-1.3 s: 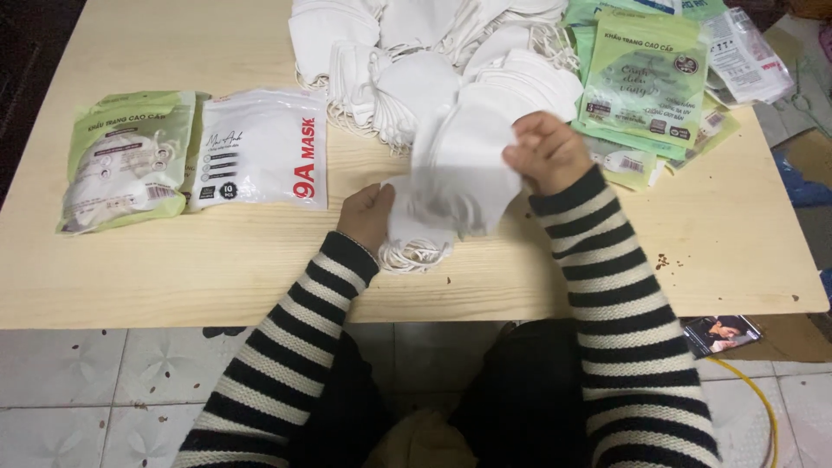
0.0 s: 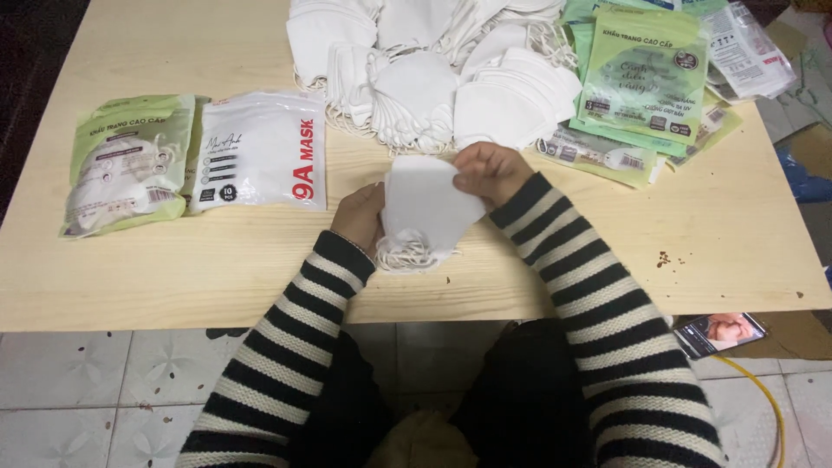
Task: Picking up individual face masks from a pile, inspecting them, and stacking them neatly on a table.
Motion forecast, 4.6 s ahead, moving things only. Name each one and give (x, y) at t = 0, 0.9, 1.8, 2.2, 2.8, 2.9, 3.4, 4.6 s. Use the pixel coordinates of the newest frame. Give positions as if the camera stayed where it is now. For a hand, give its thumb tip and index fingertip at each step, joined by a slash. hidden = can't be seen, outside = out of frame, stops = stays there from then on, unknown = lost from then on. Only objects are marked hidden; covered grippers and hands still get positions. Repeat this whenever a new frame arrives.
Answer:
white face mask: (432, 202) (426, 211) (424, 218) (429, 221) (429, 220) (426, 219) hidden hidden
white face mask: (498, 114) (498, 114) (498, 114) (498, 114) (489, 120) (480, 127) (418, 210) (427, 211)
left hand: (390, 185)/(397, 182) (388, 185)/(396, 185) (399, 194)/(401, 189) (397, 202)/(397, 178) (402, 206)/(412, 195) (400, 198)/(409, 193) (374, 173)/(378, 185) (396, 190)/(402, 191)
right hand: (452, 180)/(454, 163) (439, 186)/(448, 164) (430, 183)/(433, 175) (507, 146)/(536, 98) (528, 107)/(532, 97) (518, 120)/(527, 103) (447, 187)/(451, 176) (488, 155)/(493, 148)

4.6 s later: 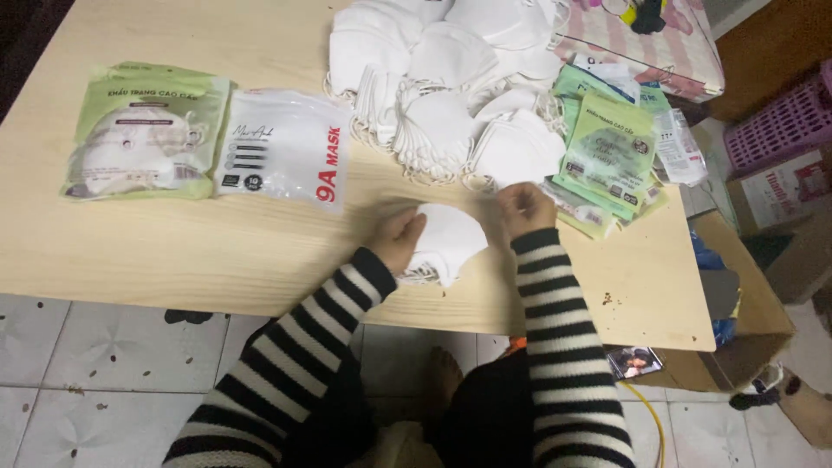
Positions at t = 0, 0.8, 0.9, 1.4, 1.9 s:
white face mask: (450, 238) (438, 228) (440, 224) hidden hidden
white face mask: (515, 153) (519, 165) (530, 169) (468, 229) (450, 235)
left hand: (425, 215)/(423, 215) (406, 202)/(408, 192) (406, 198)/(409, 190) (410, 196)/(416, 194) (431, 203)/(441, 208)
right hand: (499, 199)/(504, 194) (542, 173)/(547, 167) (556, 177)/(562, 172) (502, 219)/(499, 205) (476, 229)/(474, 215)

